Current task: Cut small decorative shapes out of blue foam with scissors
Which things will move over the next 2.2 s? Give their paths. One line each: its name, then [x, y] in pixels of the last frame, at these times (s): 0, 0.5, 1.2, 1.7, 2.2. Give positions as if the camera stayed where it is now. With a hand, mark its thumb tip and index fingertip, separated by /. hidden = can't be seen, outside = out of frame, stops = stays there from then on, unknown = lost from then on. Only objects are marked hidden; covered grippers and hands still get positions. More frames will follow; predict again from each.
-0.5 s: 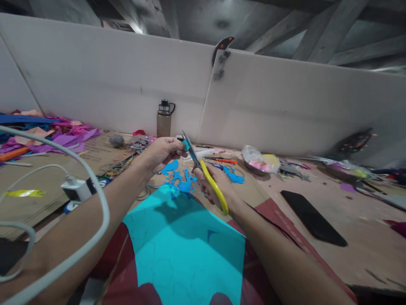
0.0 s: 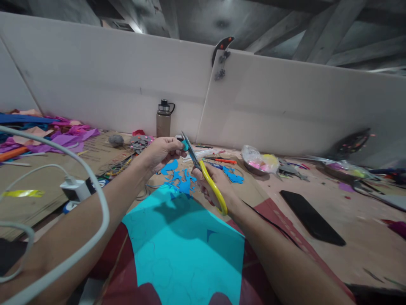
scissors with yellow and red handles: hidden [205, 166] [219, 158] [229, 158] [205, 165]
small teal template piece: [185, 146] [185, 147] [199, 162] [205, 160] [185, 147]
left hand: [185, 146]/[179, 149] [186, 148]/[179, 151] [202, 171]/[199, 170] [210, 163]/[202, 167] [188, 152]/[183, 152]

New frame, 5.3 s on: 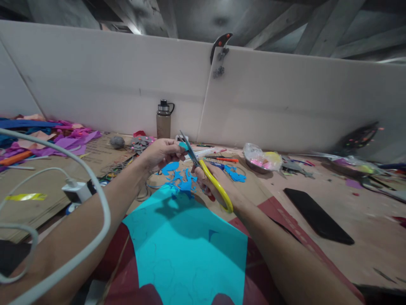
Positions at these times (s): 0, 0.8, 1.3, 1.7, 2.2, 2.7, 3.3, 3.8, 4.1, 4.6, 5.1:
scissors with yellow and red handles: [201, 165] [210, 162] [215, 159] [215, 157] [224, 156] [237, 157] [208, 165] [204, 165] [203, 166] [203, 165] hidden
small teal template piece: [183, 146] [183, 146] [188, 154] [195, 166] [199, 162] [204, 159] [191, 145] [190, 146] [189, 147] [189, 146] [188, 143]
left hand: [186, 150]/[179, 153] [187, 150]/[178, 152] [190, 158]/[183, 159] [197, 175]/[191, 173] [204, 168]/[197, 168] [209, 162]/[203, 166] [193, 149]/[192, 149] [192, 153]/[192, 150] [191, 153]/[192, 151] [192, 151]/[191, 151] [191, 147]/[189, 147]

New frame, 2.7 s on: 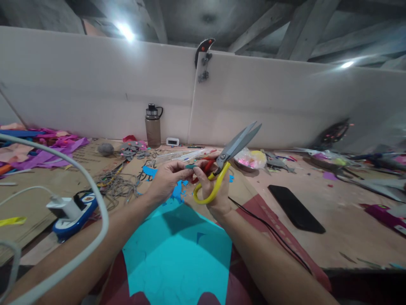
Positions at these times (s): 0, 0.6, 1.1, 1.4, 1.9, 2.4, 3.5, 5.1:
scissors with yellow and red handles: [220, 164] [194, 171] [189, 172] [188, 173] [188, 172] hidden [187, 174] [215, 157]
small teal template piece: [190, 167] [177, 154] [177, 155] [176, 155] [176, 155] [174, 152] [173, 152] [180, 160]
left hand: [195, 170]/[189, 174] [180, 157]/[179, 157] [179, 161]/[178, 159] [178, 161]/[178, 160] [179, 160]/[178, 160] [177, 156]/[176, 156] [177, 156]/[175, 156] [184, 161]/[180, 163]
right hand: [195, 166]/[202, 161] [183, 174]/[183, 172] [179, 177]/[180, 177] stops

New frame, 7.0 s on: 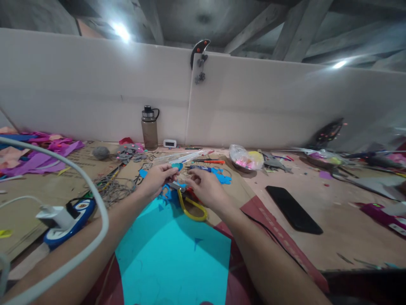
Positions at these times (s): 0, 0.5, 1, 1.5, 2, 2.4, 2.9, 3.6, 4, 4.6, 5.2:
scissors with yellow and red handles: [187, 196] [187, 196] [187, 196] [181, 198] [186, 184] [187, 188] [190, 198] stops
small teal template piece: [177, 166] [177, 169] [168, 160] [164, 162] [163, 167] [163, 170] [164, 172] [171, 170] [169, 169] [168, 163] [176, 165]
small blue foam cutout: [189, 174] [191, 171] [216, 168] hidden hidden hidden hidden hidden hidden hidden hidden
jagged blue foam scrap: hidden hidden hidden hidden hidden hidden hidden hidden [170, 185] [174, 181] [184, 171]
left hand: [181, 168]/[177, 174] [183, 170]/[180, 176] [171, 160]/[169, 163] [165, 158]/[165, 162] [175, 188]/[174, 188] [170, 196]/[171, 197] [167, 193]/[167, 193] [174, 173]/[171, 170] [173, 170]/[167, 170] [172, 163]/[166, 164] [185, 174]/[180, 173]
right hand: [185, 180]/[184, 177] [194, 168]/[195, 170] [218, 166]/[218, 166] [189, 192]/[191, 185] [194, 191]/[194, 179] [195, 194]/[194, 185] [175, 200]/[171, 187] [175, 202]/[170, 191] [175, 202]/[170, 191] [178, 187]/[174, 185] [187, 174]/[191, 168]

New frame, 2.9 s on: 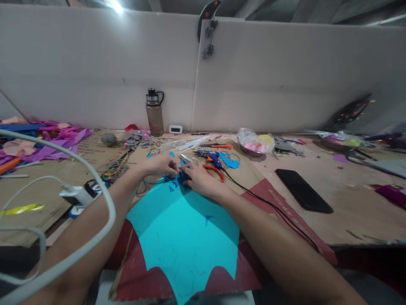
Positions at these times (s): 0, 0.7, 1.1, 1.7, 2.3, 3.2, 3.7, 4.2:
small teal template piece: [172, 155] [179, 154] [177, 152] [176, 145] [184, 148] [198, 151] stops
jagged blue foam scrap: hidden hidden [178, 169] [182, 164] [193, 153] stops
left hand: [176, 175]/[176, 176] [182, 156]/[179, 153] [181, 153]/[175, 154] [180, 146]/[174, 147] [194, 155]/[189, 156] [192, 155]/[191, 150] [190, 155]/[185, 154] [193, 156]/[190, 155]
right hand: [184, 182]/[179, 171] [184, 184]/[179, 174] [184, 184]/[179, 174] [187, 169]/[182, 168] [196, 156]/[200, 151] [198, 152]/[200, 151] [203, 149]/[206, 146] [201, 150]/[201, 146]

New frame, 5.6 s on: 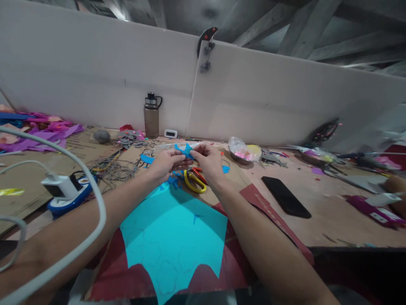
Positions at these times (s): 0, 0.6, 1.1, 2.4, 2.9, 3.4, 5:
scissors with yellow and red handles: [192, 176] [192, 176] [192, 176] [192, 176] [187, 173] [190, 154] hidden
jagged blue foam scrap: [185, 152] [185, 152] [185, 152] [183, 150] [170, 142] [157, 130] [168, 135]
left hand: [188, 157]/[185, 156] [188, 155]/[186, 156] [189, 156]/[185, 157] [189, 155]/[185, 156] [174, 145]/[170, 145] [160, 133]/[157, 133] [168, 140]/[167, 140]

